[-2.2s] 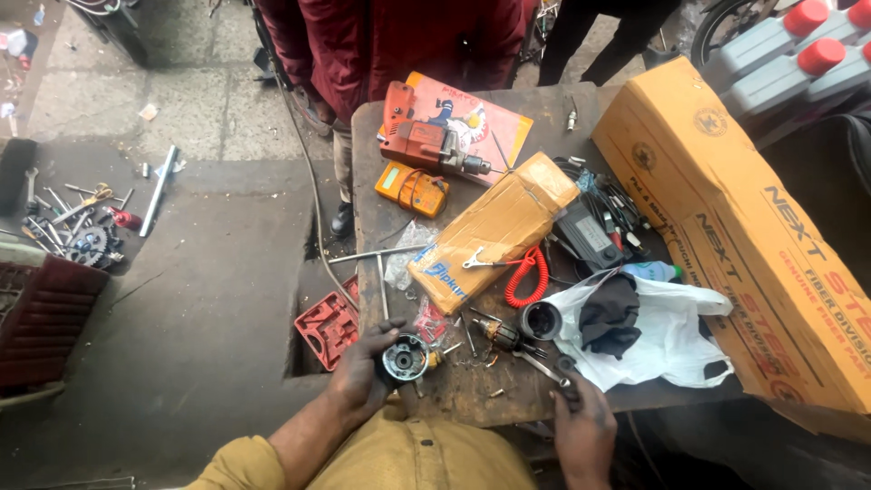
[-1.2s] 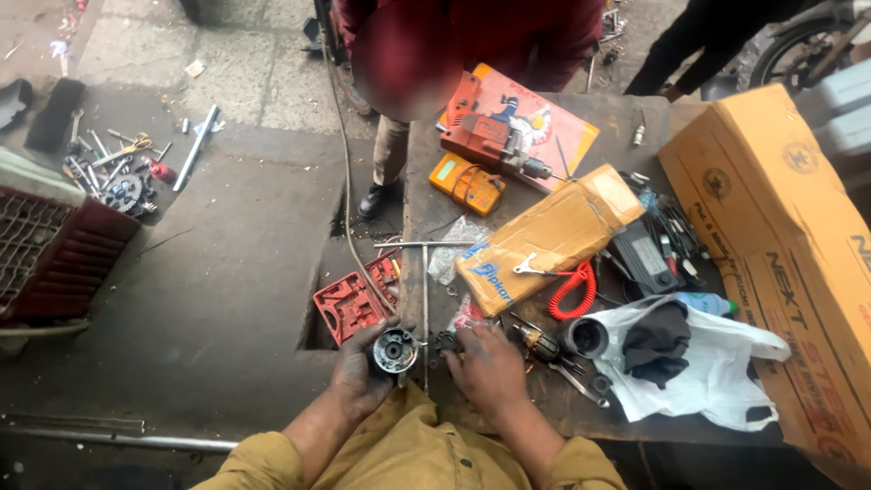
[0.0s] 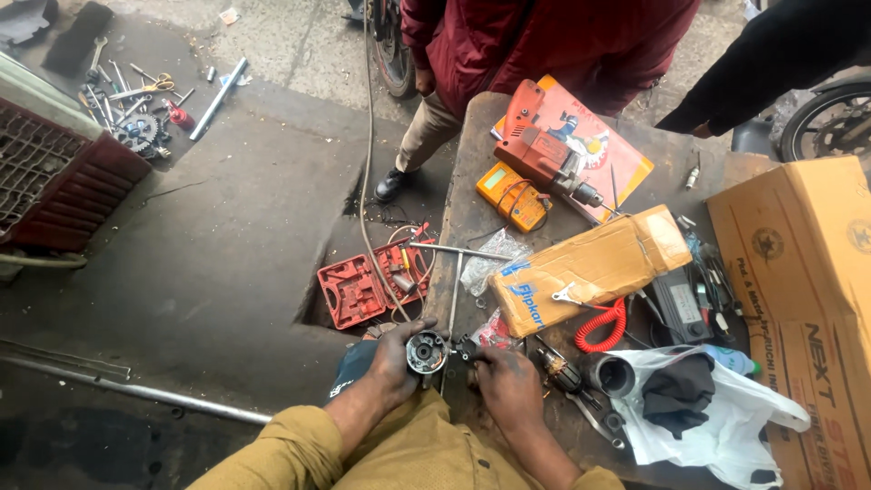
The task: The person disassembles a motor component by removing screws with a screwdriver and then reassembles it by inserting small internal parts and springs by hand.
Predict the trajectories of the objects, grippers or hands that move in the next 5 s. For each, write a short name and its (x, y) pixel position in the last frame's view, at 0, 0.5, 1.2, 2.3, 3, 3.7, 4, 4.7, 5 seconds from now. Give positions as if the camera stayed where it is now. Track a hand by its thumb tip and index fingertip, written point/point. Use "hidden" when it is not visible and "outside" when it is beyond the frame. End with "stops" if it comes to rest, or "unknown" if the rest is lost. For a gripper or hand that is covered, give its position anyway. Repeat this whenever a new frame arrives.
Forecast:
round metal motor end housing: (426, 353) (448, 346) (490, 360) (508, 354) (509, 363) (513, 376) stops
black plastic brush holder plate: (464, 348) (448, 341) (490, 360) (507, 350) (508, 362) (512, 375) stops
left hand: (419, 325)/(434, 321) (439, 317)/(453, 310) (481, 324)/(500, 319) (491, 330)/(504, 315) (490, 335)/(503, 327) (504, 345)/(523, 339) stops
right hand: (481, 365)/(478, 356) (500, 375)/(500, 364) (506, 386)/(507, 374) (495, 363)/(501, 355) (547, 379)/(551, 363) (533, 407)/(527, 389) (523, 407)/(525, 391) (523, 406)/(525, 378) (545, 408)/(545, 381)

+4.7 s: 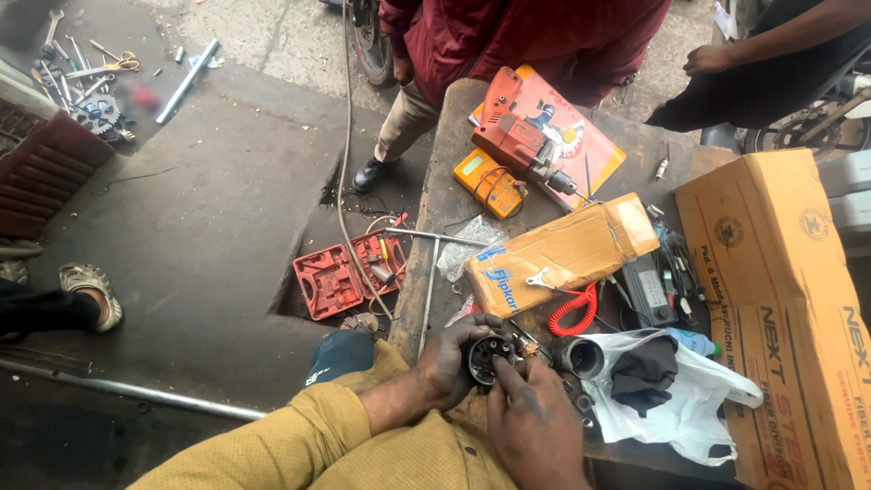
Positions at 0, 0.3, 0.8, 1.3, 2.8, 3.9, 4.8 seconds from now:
round metal motor end housing: (491, 359) (490, 357) (488, 361) (498, 373) (496, 385) (497, 398) (496, 396)
black plastic brush holder plate: (490, 358) (490, 356) (488, 360) (498, 371) (499, 381) (499, 393) (499, 393)
left hand: (482, 329)/(499, 325) (480, 326)/(498, 324) (481, 324)/(497, 323) (494, 337)/(509, 336) (495, 406)/(516, 355) (497, 411)/(518, 372) (493, 373)/(529, 368)
right hand: (496, 384)/(497, 357) (516, 386)/(517, 360) (524, 402)/(515, 369) (508, 408)/(510, 390) (520, 404)/(522, 387) (524, 425)/(520, 412) (512, 425)/(533, 394)

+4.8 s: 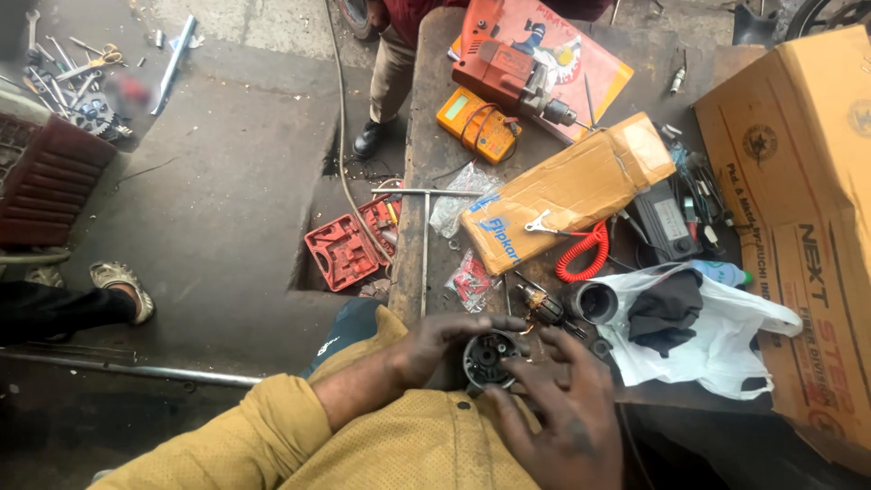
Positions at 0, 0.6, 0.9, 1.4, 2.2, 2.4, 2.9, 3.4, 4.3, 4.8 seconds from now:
round metal motor end housing: (490, 361) (493, 357) (497, 359) (501, 368) (495, 366) (499, 372) (498, 373) (503, 376) (520, 382) (521, 391)
black plastic brush holder plate: (490, 358) (491, 354) (497, 356) (500, 365) (495, 365) (499, 371) (498, 371) (503, 374) (520, 381) (516, 388)
left hand: (484, 337)/(525, 328) (479, 299)/(524, 325) (484, 307)/(526, 325) (495, 332)/(535, 333) (490, 325)/(533, 330) (491, 326)/(533, 333) (492, 330)/(534, 345) (504, 322)/(537, 342) (524, 330)/(550, 341) (529, 338)/(550, 368)
right hand: (504, 391)/(524, 358) (492, 403)/(504, 371) (504, 402)/(499, 372) (518, 376)/(537, 339) (527, 408)/(525, 379) (509, 430)/(509, 396) (516, 436)/(513, 402) (558, 395)/(556, 364) (564, 386)/(562, 369) (541, 400)/(542, 375)

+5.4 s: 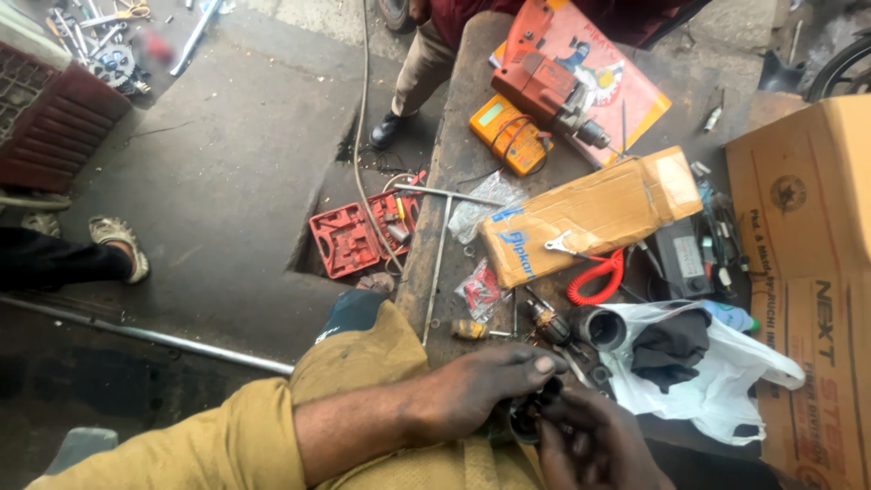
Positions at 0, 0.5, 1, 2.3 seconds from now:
round metal motor end housing: (532, 411) (535, 411) (517, 374) (425, 338)
black plastic brush holder plate: (532, 408) (538, 407) (518, 372) (425, 337)
left hand: (547, 365)/(566, 393) (544, 362)/(572, 369) (519, 335)/(544, 339) (425, 301)/(447, 311)
right hand: (551, 426)/(571, 397) (551, 425)/(556, 416) (548, 400)/(551, 381) (541, 370)/(547, 359)

